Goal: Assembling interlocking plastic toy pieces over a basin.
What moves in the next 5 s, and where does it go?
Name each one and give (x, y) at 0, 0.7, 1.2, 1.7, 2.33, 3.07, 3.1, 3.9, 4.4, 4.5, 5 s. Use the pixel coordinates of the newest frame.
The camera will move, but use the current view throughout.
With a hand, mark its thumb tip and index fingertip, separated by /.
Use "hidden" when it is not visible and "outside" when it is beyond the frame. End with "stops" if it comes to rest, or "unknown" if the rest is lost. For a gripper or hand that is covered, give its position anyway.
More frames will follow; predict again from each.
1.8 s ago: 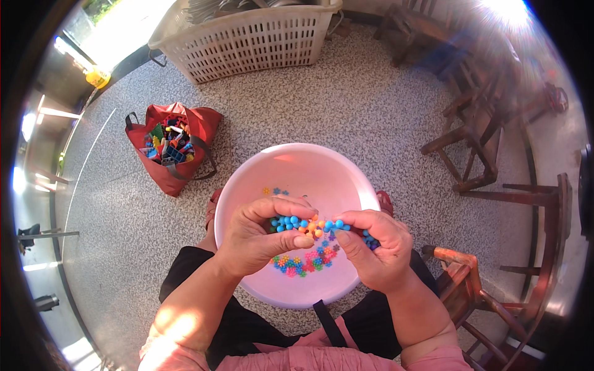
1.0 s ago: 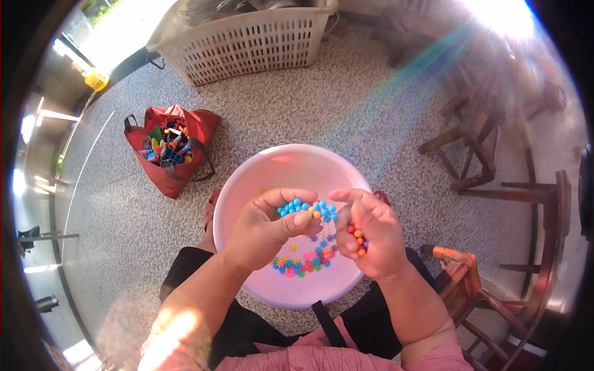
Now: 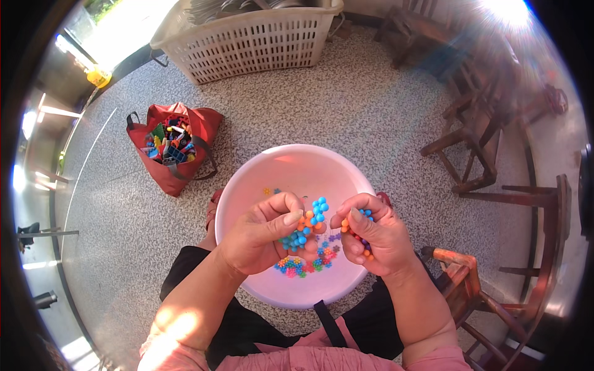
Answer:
multicolored interlocking toy assembly: (306, 225) (308, 226) (310, 226) (306, 225) (307, 225) (302, 213) (301, 214) (301, 226) stops
blue flower-shaped toy piece: (319, 209) (312, 211) (324, 214) (318, 214) (316, 215) (304, 204) (303, 206) (297, 219) (304, 224) (305, 224) (301, 220)
orange flower-shaped toy piece: (346, 225) (340, 217) (332, 227) (315, 227) (314, 227) (306, 221) (305, 222) (309, 232) (314, 236) (314, 236) (310, 231)
blue flower-shaped toy piece: (366, 215) (364, 217) (362, 240) hidden hidden (357, 214) (353, 216) (342, 231) (328, 239) (328, 238) (321, 234)
left hand: (291, 213)/(298, 214) (299, 226)/(313, 206) (317, 237)/(324, 213) (312, 237)/(318, 215) (312, 238)/(316, 217) (300, 227)/(309, 205) (299, 227)/(309, 205) (296, 241)/(308, 213) (307, 249)/(317, 221) (308, 247)/(318, 223) (307, 241)/(314, 219)
right hand: (356, 210)/(341, 207) (346, 217)/(340, 210) (340, 233)/(342, 219) (334, 236)/(326, 218) (329, 236)/(324, 220) (359, 205)/(350, 205) (356, 206)/(347, 207) (345, 237)/(338, 225) (332, 247)/(332, 223) (333, 247)/(332, 222) (325, 244)/(326, 217)

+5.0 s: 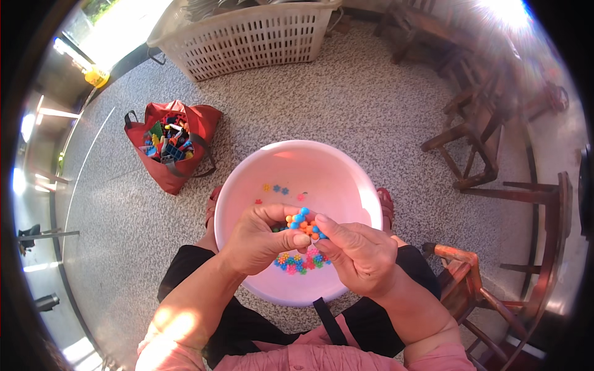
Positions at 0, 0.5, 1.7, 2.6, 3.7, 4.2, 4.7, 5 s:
multicolored interlocking toy assembly: (303, 224) (308, 220) (299, 213) (311, 214) (312, 212) (311, 215) (294, 213) (305, 224)
blue flower-shaped toy piece: (299, 218) (297, 209) (286, 206) hidden hidden hidden hidden hidden
blue flower-shaped toy piece: (319, 232) (323, 228) (314, 216) (328, 216) (327, 216) (326, 220) (309, 212) (321, 226)
red flower-shaped toy piece: hidden (361, 226) (347, 218) (349, 216) hidden hidden (325, 211) (330, 229)
purple flower-shaped toy piece: hidden (370, 238) (372, 222) (377, 221) hidden (363, 219) (365, 197) (357, 205)
orange flower-shaped toy piece: hidden (367, 252) hidden hidden hidden hidden (364, 231) hidden
left hand: (305, 239)/(313, 217) (303, 229)/(315, 207) (300, 217)/(305, 205) (316, 225)/(319, 208) (320, 225)/(324, 214) (317, 228)/(321, 213) (299, 234)/(301, 206) (309, 238)/(311, 211)
right hand: (324, 242)/(324, 215) (358, 223)/(348, 199) (352, 219)/(341, 201) (354, 217)/(345, 204) (343, 220)/(333, 209) (340, 219)/(334, 209) (360, 197)/(347, 187) (350, 209)/(345, 195)

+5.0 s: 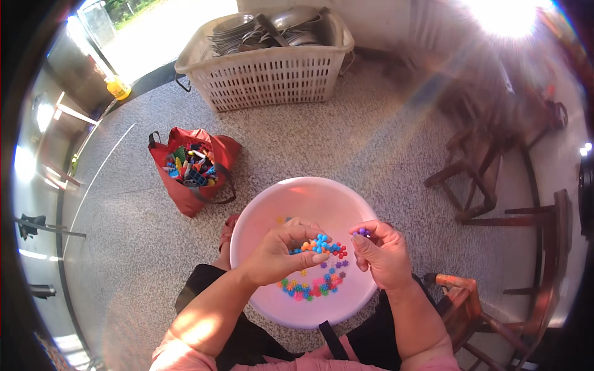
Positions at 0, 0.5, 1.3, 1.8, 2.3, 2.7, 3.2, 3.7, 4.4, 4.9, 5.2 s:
multicolored interlocking toy assembly: (320, 247) (320, 250) (317, 246) (317, 246) (321, 241) (309, 246) (307, 251) (320, 262) (326, 252) (323, 248) (319, 250)
blue flower-shaped toy piece: (333, 249) hidden hidden hidden hidden (322, 248) (317, 255) hidden hidden hidden hidden
red flower-shaped toy piece: (341, 251) hidden hidden hidden hidden (336, 249) (329, 259) (342, 272) (337, 244) (328, 231) (326, 235)
purple flower-shaped toy piece: (363, 233) (344, 249) (336, 244) (330, 238) (324, 232) (307, 228) (301, 232) (319, 255) (329, 254) (326, 252) (324, 255)
orange flower-shaped toy piece: hidden hidden hidden hidden (362, 240) (359, 233) (350, 238) (349, 243) (345, 251) (339, 252) (334, 250)
left hand: (323, 258)/(325, 237) (330, 261)/(331, 240) (326, 257)/(328, 236) (326, 254)/(327, 239) (320, 245)/(326, 229) (306, 245)/(315, 234) (306, 262)/(316, 240) (320, 268)/(331, 251) (318, 261)/(323, 249) (320, 265)/(320, 248) (319, 267)/(320, 249)
right hand: (358, 236)/(354, 224) (339, 257)/(339, 246) (338, 249)/(336, 235) (337, 249)/(333, 235) (366, 224)/(360, 211) (370, 222)/(356, 226) (356, 237)/(347, 227) (357, 242)/(351, 233) (352, 252)/(349, 239) (342, 260)/(340, 241) (339, 258)/(337, 238)

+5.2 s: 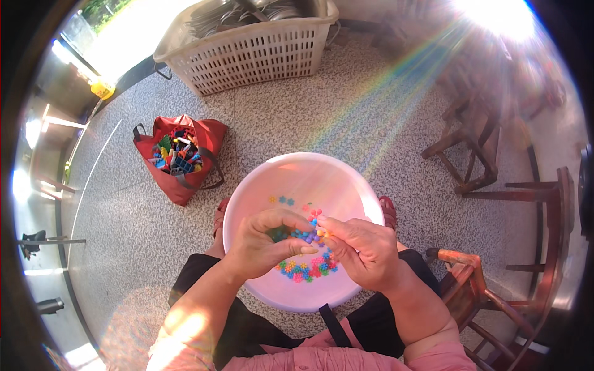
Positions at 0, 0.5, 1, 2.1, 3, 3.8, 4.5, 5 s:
multicolored interlocking toy assembly: (307, 233) (310, 235) (294, 213) (248, 210) (271, 218) (287, 237) (280, 239) (286, 238)
red flower-shaped toy piece: (315, 215) (314, 214) (312, 212) hidden (250, 201) (264, 236) (255, 237) (264, 240)
purple flower-shaped toy piece: (314, 237) (313, 237) hidden (245, 204) (279, 226) (297, 236) stops
orange flower-shaped toy piece: (323, 233) (320, 232) (299, 194) (251, 186) (276, 211) (310, 238) stops
green flower-shaped toy piece: hidden hidden hidden hidden (347, 205) (346, 218) (338, 221) (324, 236)
left hand: (309, 251)/(309, 231) (311, 248)/(310, 231) (289, 206)/(295, 196) (226, 202)/(267, 181) (262, 227)/(284, 209) (309, 263)/(306, 225) (304, 262)/(303, 227) (306, 254)/(306, 226)
right hand: (330, 241)/(326, 219) (327, 240)/(323, 219) (345, 197)/(337, 193) (300, 245)/(298, 245) (354, 196)/(343, 189) (354, 217)/(341, 211) (344, 230)/(334, 217) (328, 243)/(328, 227)

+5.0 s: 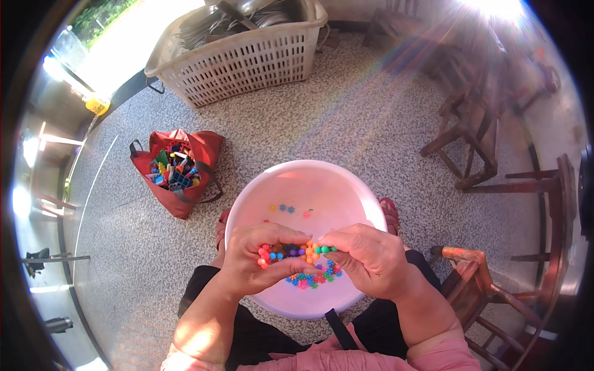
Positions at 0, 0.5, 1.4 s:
red flower-shaped toy piece: (265, 256) (273, 248) (253, 240)
green flower-shaped toy piece: (325, 249) (318, 249) (304, 243)
left hand: (308, 268)/(306, 240) (313, 266)/(312, 243) (283, 254)/(300, 232)
right hand: (329, 256)/(328, 241) (332, 254)/(321, 235) (349, 215)/(332, 221)

